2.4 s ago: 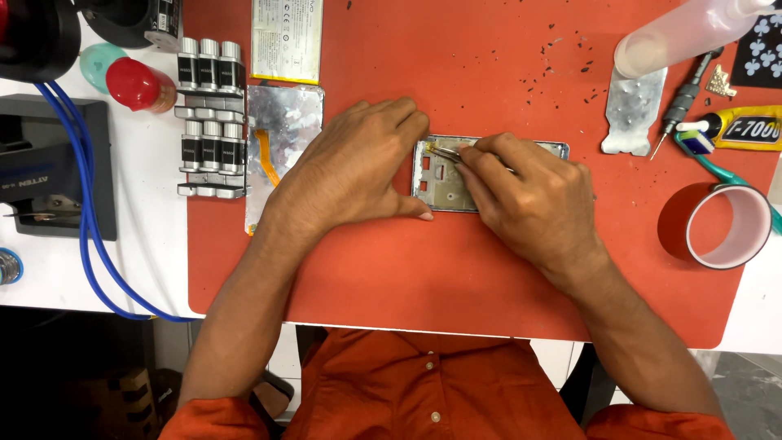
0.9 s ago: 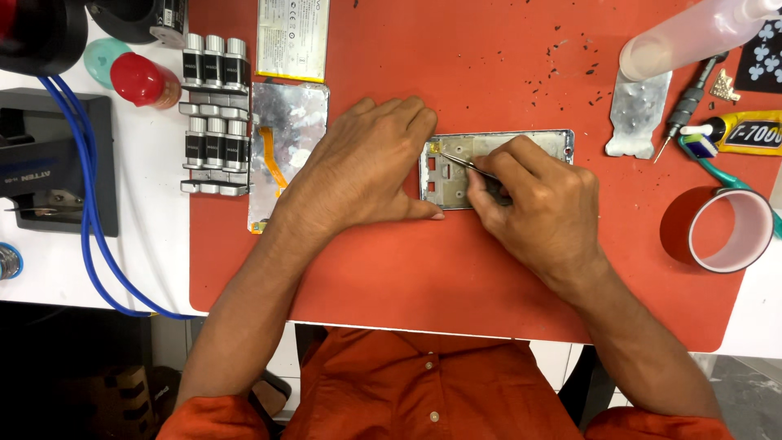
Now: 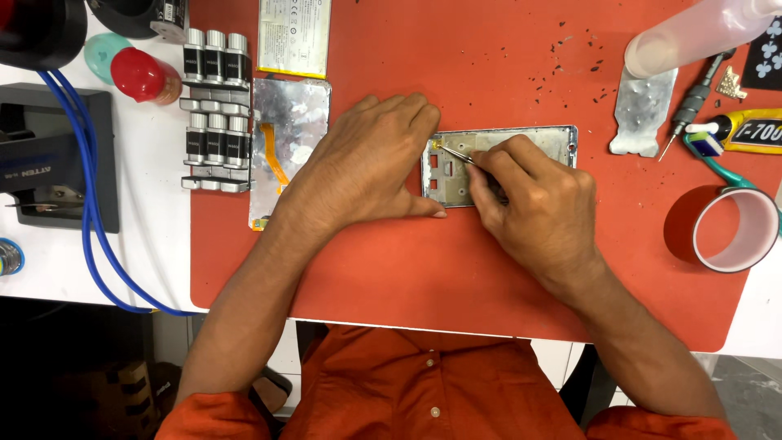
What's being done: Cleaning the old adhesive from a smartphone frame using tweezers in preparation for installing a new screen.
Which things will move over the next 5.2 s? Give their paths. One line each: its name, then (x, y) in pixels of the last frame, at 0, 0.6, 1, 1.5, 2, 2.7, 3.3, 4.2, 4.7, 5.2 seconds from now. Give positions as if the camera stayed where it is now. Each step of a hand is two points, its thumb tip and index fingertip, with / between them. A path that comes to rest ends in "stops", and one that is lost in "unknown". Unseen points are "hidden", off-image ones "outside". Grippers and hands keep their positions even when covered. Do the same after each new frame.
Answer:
right hand: (477, 157)/(481, 162) (473, 151)/(472, 163) (473, 153)/(486, 182) (465, 155)/(465, 156) (465, 162)/(469, 151) (465, 161)/(468, 159) (463, 156)/(468, 159) (461, 156)/(468, 161) (472, 148)/(479, 160) (458, 156)/(464, 157)

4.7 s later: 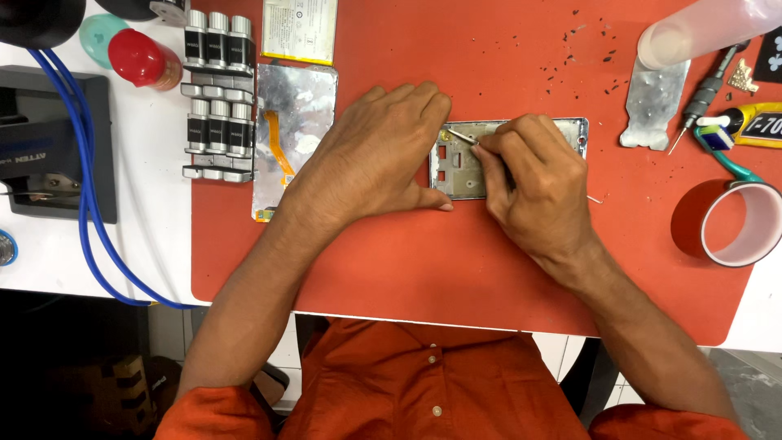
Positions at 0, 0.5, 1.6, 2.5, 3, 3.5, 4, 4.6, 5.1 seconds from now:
metal tweezers: (479, 145) (478, 157) (486, 160) (488, 162) (483, 163) (481, 161) (479, 159) (477, 155) (473, 155)
right hand: (483, 138)/(490, 151) (468, 147)/(474, 147) (480, 148)/(487, 158) (476, 151)/(484, 156) (477, 153)/(480, 156) (475, 151)/(473, 145) stops

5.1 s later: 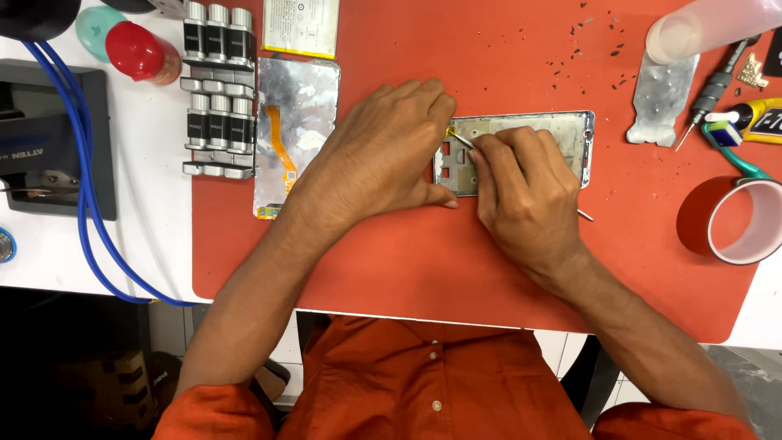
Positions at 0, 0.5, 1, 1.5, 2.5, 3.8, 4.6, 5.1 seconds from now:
metal tweezers: (479, 150) (504, 144) (523, 127) (514, 118) (518, 122) (507, 127) (505, 127) (511, 130)
smartphone frame: (513, 154) (507, 161) (506, 166) (505, 171) (504, 171) (504, 173) stops
left hand: (451, 209)/(434, 133) (445, 202)/(435, 134) (442, 203)/(433, 141) (438, 203)/(444, 133) (437, 202)/(438, 139) (434, 201)/(439, 137) (440, 209)/(439, 144) (443, 208)/(441, 139)
right hand: (479, 143)/(481, 141) (494, 137)/(494, 126) (493, 120)/(486, 121) (519, 103)/(487, 117) (504, 114)/(486, 118) (488, 118)/(486, 121) (504, 112)/(490, 126) (500, 123)/(495, 128)

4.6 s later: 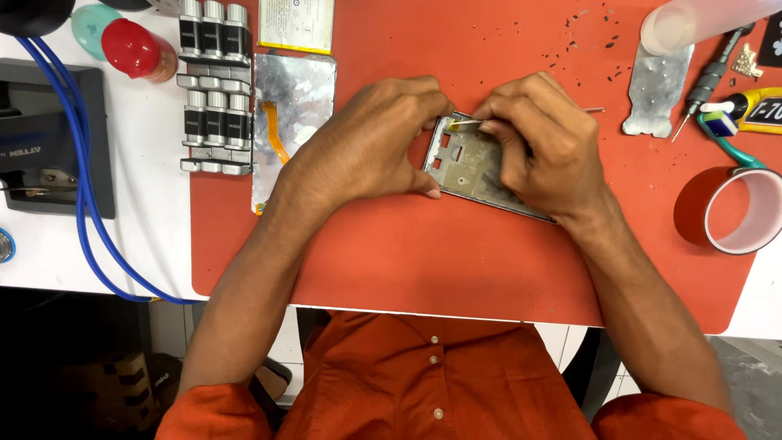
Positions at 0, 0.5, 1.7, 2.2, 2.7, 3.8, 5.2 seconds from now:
metal tweezers: (501, 120) (507, 123) (513, 112) (522, 115) (540, 113) (543, 140) (647, 92)
smartphone frame: (503, 169) (506, 169) (506, 171) (515, 156) stops
small yellow adhesive tape piece: (453, 125) (457, 124) hidden hidden hidden hidden (618, 54)
left hand: (438, 203)/(436, 139) (440, 203)/(438, 134) (439, 204)/(433, 135) (475, 126)/(446, 96) (472, 97)/(464, 106) (520, 144)/(529, 135) (494, 95)/(502, 107)
right hand: (499, 105)/(486, 119) (496, 116)/(491, 121) (504, 99)/(494, 108) (525, 105)/(513, 102) (538, 104)/(524, 89) (514, 121)/(518, 95) (641, 49)/(633, 50)

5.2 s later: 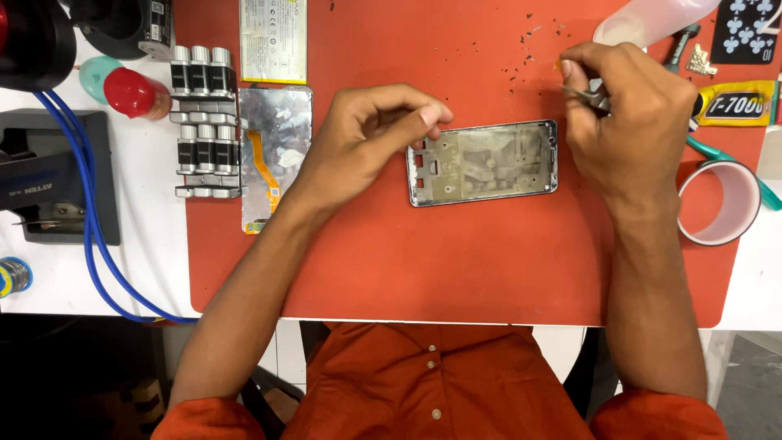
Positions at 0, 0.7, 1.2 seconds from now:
metal tweezers: (589, 98) (560, 104) (495, 121)
smartphone frame: (483, 164) (485, 163) (468, 194)
left hand: (436, 113)/(449, 122) (437, 228)/(445, 129) (415, 243)/(443, 137)
right hand: (578, 60)/(570, 61) (529, 99)/(531, 80) (469, 128)/(479, 100)

